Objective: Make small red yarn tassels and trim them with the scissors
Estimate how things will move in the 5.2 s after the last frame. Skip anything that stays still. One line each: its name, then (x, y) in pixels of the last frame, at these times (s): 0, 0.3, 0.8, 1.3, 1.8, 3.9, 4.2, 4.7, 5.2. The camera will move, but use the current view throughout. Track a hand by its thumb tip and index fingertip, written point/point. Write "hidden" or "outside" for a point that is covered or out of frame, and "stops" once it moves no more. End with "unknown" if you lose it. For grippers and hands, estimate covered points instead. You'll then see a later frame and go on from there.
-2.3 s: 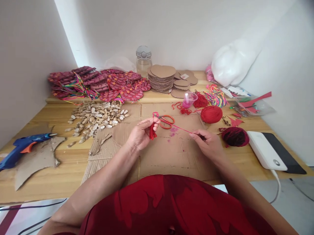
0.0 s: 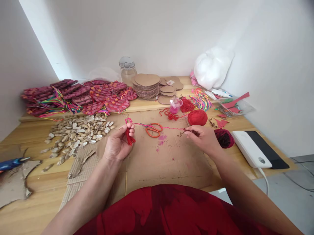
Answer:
small red yarn tassel: (130, 136) (128, 135) (127, 135) (126, 135) (125, 135) (134, 144) (137, 145) (136, 144) (139, 144)
pink-red yarn strand: (162, 127) (163, 129) (165, 128) (167, 125) (164, 132) (140, 131) (146, 131) stops
left hand: (128, 127)/(129, 125) (125, 126)/(127, 123) (126, 126)/(127, 124) (125, 126)/(127, 124) (124, 126)/(126, 123) (141, 132)/(145, 133) (144, 133)/(148, 137) (144, 133)/(147, 136) (144, 132)/(147, 133)
right hand: (186, 132)/(185, 132) (195, 126)/(192, 129) (201, 125)/(197, 127) (211, 125)/(206, 126) (203, 129)/(200, 131) (153, 144)/(151, 128) (145, 135)/(145, 125) (149, 133)/(153, 136) (149, 131)/(151, 133)

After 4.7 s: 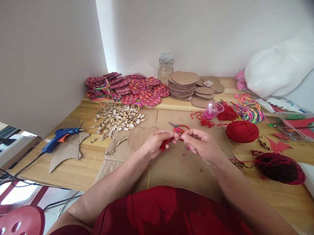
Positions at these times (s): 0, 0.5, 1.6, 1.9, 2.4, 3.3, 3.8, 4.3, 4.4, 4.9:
small red yarn tassel: (165, 143) (169, 143) (172, 144) (171, 144) (172, 148) (169, 150) (170, 151) (174, 147) (174, 147) (176, 143)
pink-red yarn strand: (179, 131) (177, 131) (211, 163) (215, 157) (184, 153) (187, 156) (188, 156) (187, 154) (187, 154) (186, 148)
left hand: (176, 133)/(178, 137) (176, 132)/(178, 134) (179, 134)/(179, 136) (178, 133)/(179, 136) (181, 138)/(183, 141) (183, 141)/(181, 146) (184, 143)/(182, 144) (183, 140)/(183, 143) (182, 137)/(182, 144) (174, 128)/(175, 126)
right hand: (182, 135)/(184, 139) (182, 133)/(183, 135) (176, 135)/(177, 138) (177, 139)/(180, 132) (179, 135)/(178, 135) (180, 141)/(175, 135) (182, 137)/(182, 141) (183, 136)/(184, 140) stops

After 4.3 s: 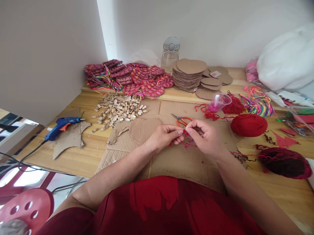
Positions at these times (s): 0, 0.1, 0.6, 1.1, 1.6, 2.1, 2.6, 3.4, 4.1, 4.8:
small red yarn tassel: (177, 138) (177, 138) (179, 134) (185, 129) (184, 130) (182, 132) (183, 132) (179, 138) (178, 141) (177, 145)
pink-red yarn strand: (190, 146) (190, 146) (190, 140) (190, 137) (188, 137) (188, 139) (187, 139) (188, 147) (188, 147) (190, 149)
left hand: (188, 131)/(186, 135) (187, 128)/(185, 136) (178, 118)/(179, 117) (178, 130)/(184, 132) (188, 131)/(184, 134) (188, 132)/(178, 134) (186, 134)/(186, 134) (187, 127)/(187, 133) (188, 131)/(186, 135) (182, 135)/(184, 136)

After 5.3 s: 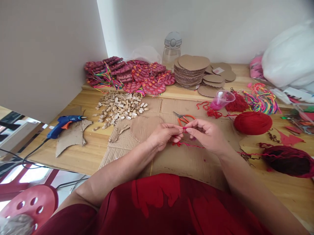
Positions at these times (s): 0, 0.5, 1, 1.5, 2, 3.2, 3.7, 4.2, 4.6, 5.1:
small red yarn tassel: (178, 141) (178, 142) (178, 143) (179, 144) (178, 144) (176, 123) (171, 130) (170, 129) (170, 129) (182, 128)
pink-red yarn strand: (194, 146) (192, 145) (193, 146) (194, 148) (193, 148) (179, 131) (182, 128) (178, 129) (179, 130) (187, 129)
left hand: (183, 130)/(185, 132) (182, 131)/(184, 132) (184, 131)/(184, 133) (186, 132)/(185, 134) (184, 133)/(186, 134) (180, 122)/(179, 124) (178, 120)/(178, 122) (175, 117)/(175, 121) (175, 117)/(175, 120) (181, 128)/(182, 130)
right hand: (187, 128)/(186, 128) (184, 129)/(182, 129) (184, 129)/(182, 128) (185, 127)/(186, 130) (186, 126)/(187, 130) (185, 131)/(186, 134) (188, 129)/(189, 131) (184, 134)/(186, 139) (183, 137)/(186, 141) (188, 131)/(189, 135)

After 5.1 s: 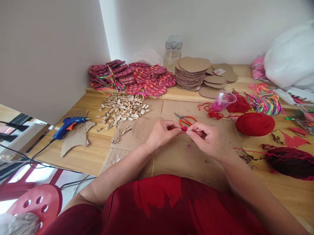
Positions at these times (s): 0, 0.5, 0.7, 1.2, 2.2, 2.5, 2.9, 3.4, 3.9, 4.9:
small red yarn tassel: (183, 129) (187, 142) (188, 136) (185, 129) (183, 126) (183, 125) (184, 127) (180, 133) (182, 131) (184, 129)
pink-red yarn strand: (188, 130) (191, 145) (191, 138) (188, 129) (187, 125) (189, 124) (188, 125) (189, 124) (188, 126) (187, 126)
left hand: (182, 130)/(183, 131) (184, 141)/(185, 145) (187, 137)/(186, 139) (185, 126)/(184, 129) (184, 123)/(184, 125) (185, 124)/(184, 125) (186, 125)/(185, 126) (188, 127)/(187, 129) (187, 128)/(186, 130) (186, 128)/(184, 130)
right hand: (189, 133)/(190, 136) (186, 133)/(188, 137) (186, 129)/(190, 135) (182, 130)/(183, 135) (191, 128)/(195, 113) (195, 128)/(198, 112) (184, 128)/(183, 122) (188, 126)/(187, 126) (189, 125)/(187, 127) (188, 122)/(190, 126)

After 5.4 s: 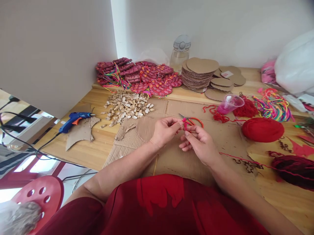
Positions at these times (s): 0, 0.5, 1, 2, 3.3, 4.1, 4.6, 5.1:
small red yarn tassel: (183, 125) (185, 125) (186, 129) (186, 130) (184, 123) (176, 124) stops
pink-red yarn strand: (185, 124) (188, 123) (220, 150) (190, 131) (187, 122) (189, 120) (192, 121) (193, 121)
left hand: (185, 121)/(183, 124) (188, 124)/(185, 126) (183, 128)/(186, 130) (186, 125)/(187, 126) (184, 122)/(184, 123) (183, 122)/(185, 122) (185, 125)/(188, 124) (184, 125)/(187, 124)
right hand: (183, 131)/(185, 131) (189, 126)/(186, 131) (185, 137)/(186, 144) (184, 133)/(185, 137) (186, 128)/(182, 124) (185, 121)/(184, 120) (188, 120)/(187, 122) (188, 120)/(187, 122)

